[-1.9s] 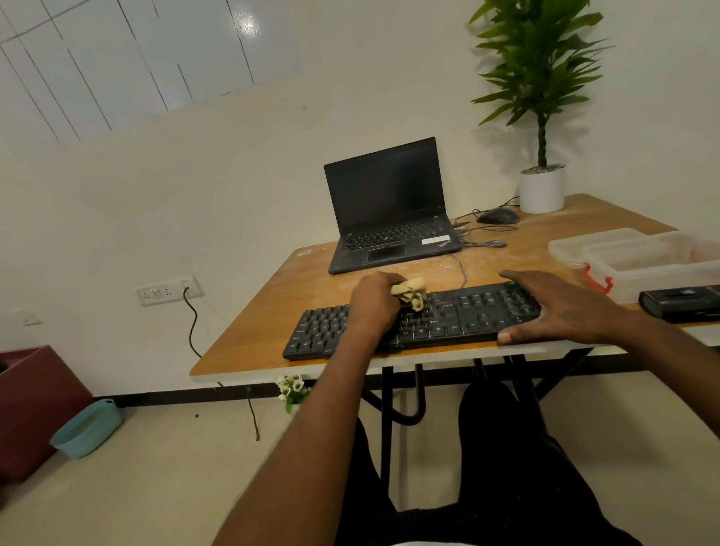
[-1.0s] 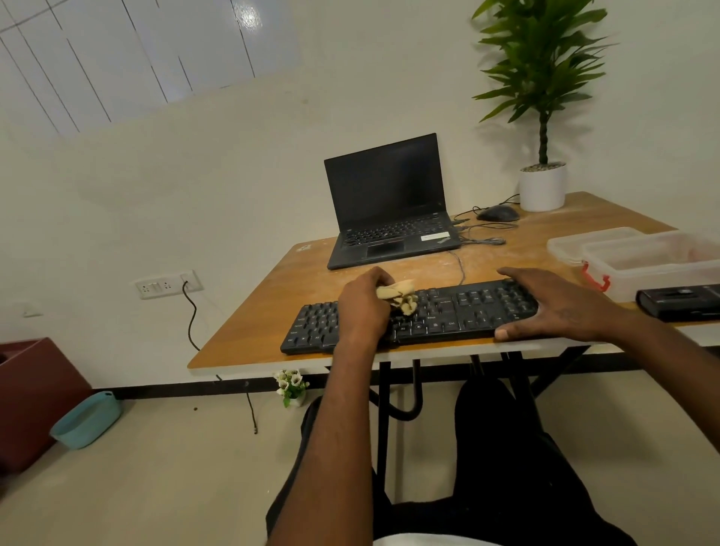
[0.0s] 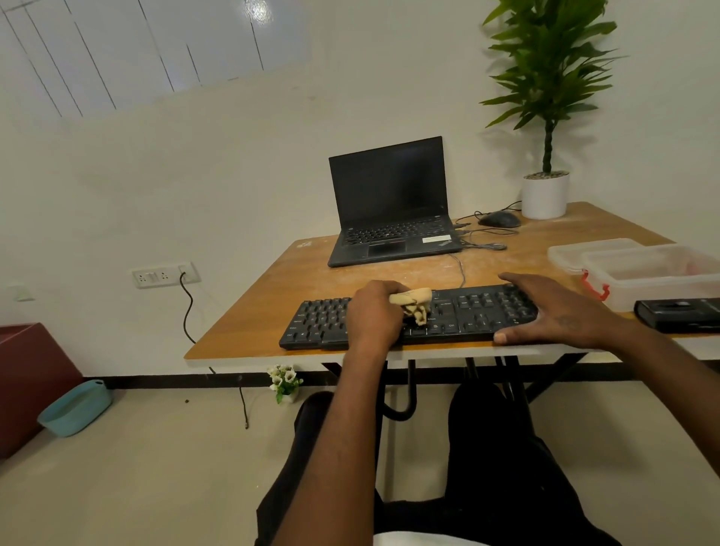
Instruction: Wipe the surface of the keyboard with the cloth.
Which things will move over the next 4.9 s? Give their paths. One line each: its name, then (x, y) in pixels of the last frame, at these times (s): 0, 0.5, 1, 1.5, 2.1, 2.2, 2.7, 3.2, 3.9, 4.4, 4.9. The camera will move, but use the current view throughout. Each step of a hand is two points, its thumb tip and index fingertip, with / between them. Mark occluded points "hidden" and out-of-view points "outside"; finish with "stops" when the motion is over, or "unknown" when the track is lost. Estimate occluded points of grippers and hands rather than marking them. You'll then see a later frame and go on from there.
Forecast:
beige cloth: (413, 304) (391, 306) (376, 308) (371, 307) (383, 308) (386, 309) (392, 312) (423, 311) (380, 313) (424, 317) (405, 317)
left hand: (386, 307)/(407, 290) (367, 308)/(384, 289) (348, 314)/(369, 296) (346, 313)/(365, 294) (359, 313)/(378, 296) (362, 314)/(381, 297) (367, 315)/(386, 299) (394, 312)/(415, 295) (360, 315)/(375, 301) (397, 319)/(419, 302) (381, 321)/(403, 302)

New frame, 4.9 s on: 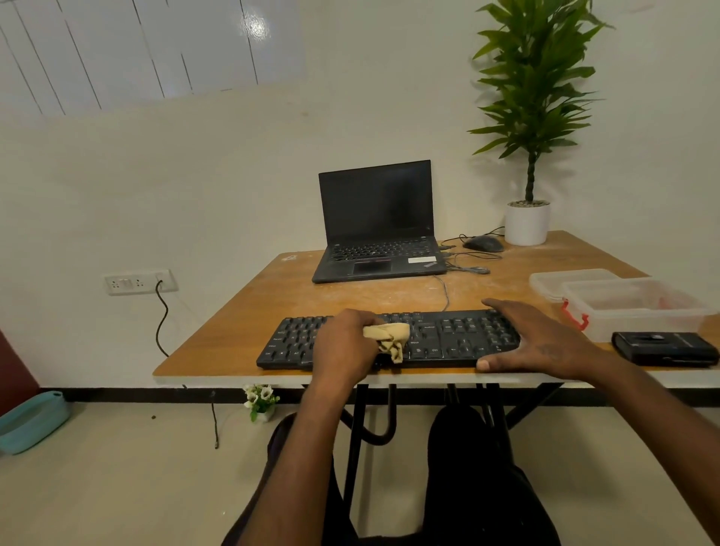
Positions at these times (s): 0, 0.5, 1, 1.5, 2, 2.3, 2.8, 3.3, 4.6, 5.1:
beige cloth: (389, 339) (365, 342) (413, 340) (423, 342) (397, 335) (442, 329) (410, 324) (379, 312) (416, 303) (469, 304)
left hand: (364, 343)/(387, 324) (341, 345)/(362, 326) (391, 344)/(411, 328) (396, 344)/(422, 326) (369, 338)/(391, 318) (414, 331)/(438, 316) (390, 323)/(406, 310) (362, 312)/(375, 299) (398, 301)/(409, 290) (452, 302)/(465, 291)

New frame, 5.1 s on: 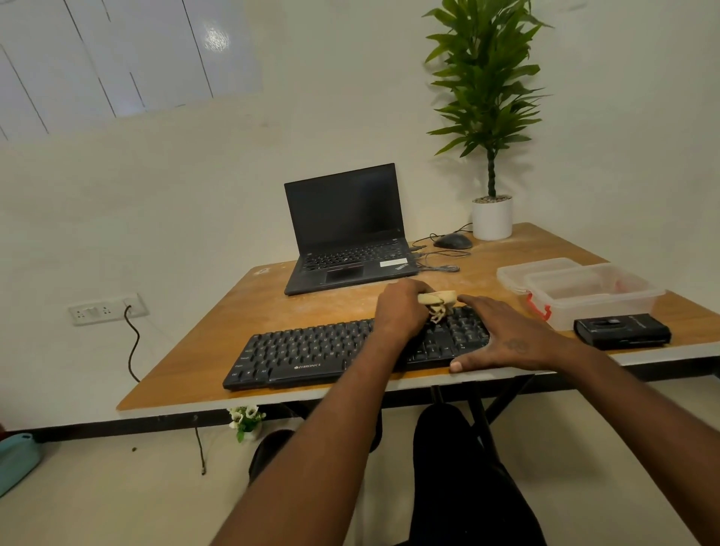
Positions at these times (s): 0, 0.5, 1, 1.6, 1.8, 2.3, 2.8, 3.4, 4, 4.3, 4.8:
beige cloth: (438, 304) (413, 311) (404, 319) (418, 331) (420, 335) (433, 336) (452, 337) (415, 337) (467, 330) (424, 329) (486, 325)
left hand: (420, 303)/(433, 291) (395, 311)/(407, 298) (385, 317)/(399, 307) (394, 330)/(411, 315) (394, 336)/(412, 319) (411, 336)/(427, 323) (428, 339)/(445, 323) (393, 336)/(410, 321) (447, 339)/(463, 323) (408, 326)/(419, 313) (464, 329)/(479, 313)
right hand: (455, 366)/(456, 295) (458, 368)/(456, 295) (459, 369)/(458, 296) (458, 368)/(458, 295) (460, 367)/(456, 293) (480, 371)/(469, 293) (478, 369)/(468, 292) (486, 365)/(467, 293) (477, 366)/(461, 294) stops

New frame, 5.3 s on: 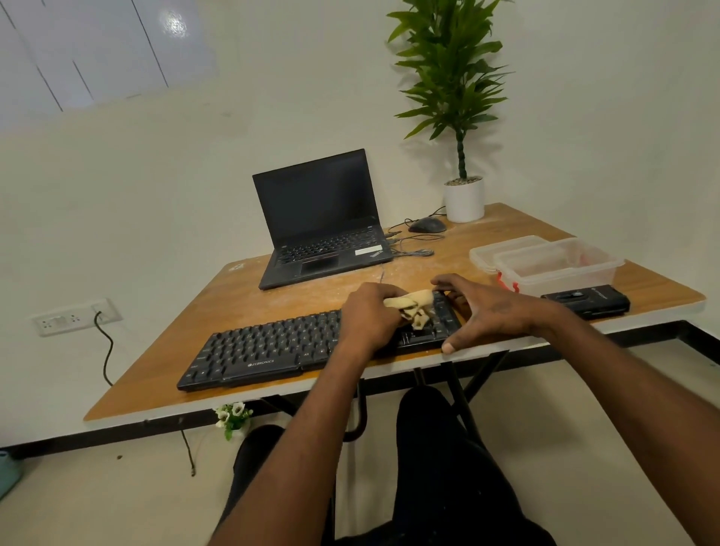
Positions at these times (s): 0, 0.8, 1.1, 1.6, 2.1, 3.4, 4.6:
beige cloth: (413, 307) (434, 297) (421, 289) (433, 285) (424, 308) (426, 301) (420, 310)
left hand: (396, 310)/(408, 296) (418, 296)/(427, 283) (404, 290)/(412, 277) (415, 287)/(425, 273) (403, 309)/(415, 296) (403, 305)/(419, 288) (399, 312)/(413, 295)

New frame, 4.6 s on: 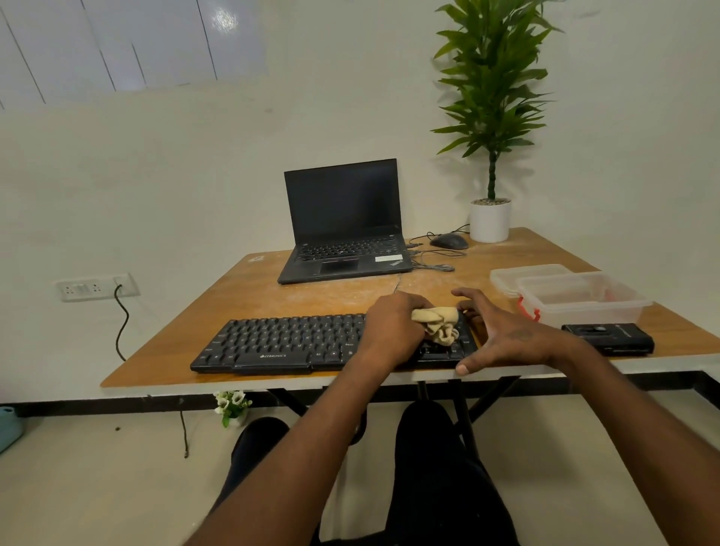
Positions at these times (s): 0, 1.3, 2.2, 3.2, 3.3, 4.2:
beige cloth: (438, 323) (419, 346) (395, 341) (351, 309) (354, 315) (352, 320)
left hand: (416, 323)/(432, 308) (390, 347)/(417, 338) (368, 344)/(391, 329) (327, 316)/(347, 298) (328, 319)/(349, 303) (325, 321)/(349, 305)

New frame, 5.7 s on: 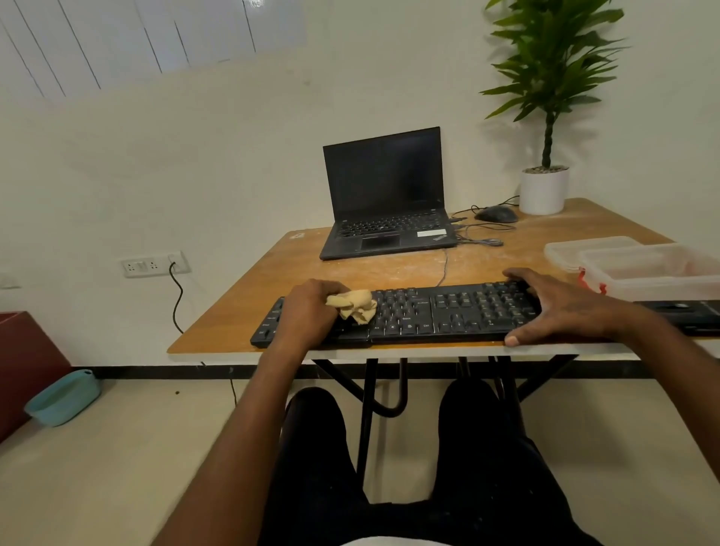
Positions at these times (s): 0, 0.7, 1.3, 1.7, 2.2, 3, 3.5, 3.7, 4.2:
beige cloth: (354, 305) (333, 291) (305, 293) (283, 315) (291, 291) (274, 328) (318, 293) (299, 282) (276, 314)
left hand: (324, 309)/(350, 296) (306, 297)/(329, 281) (284, 300)/(303, 287) (249, 325)/(278, 303) (266, 302)/(286, 282) (241, 340)/(270, 315) (311, 299)/(304, 268) (303, 290)/(280, 253) (276, 361)/(274, 280)
right hand: (516, 342)/(501, 275) (514, 341)/(500, 277) (514, 341)/(498, 278) (512, 341)/(497, 277) (511, 342)/(496, 276) (510, 343)/(498, 274) (347, 317)/(343, 243) (299, 303)/(286, 273) (275, 324)/(276, 315)

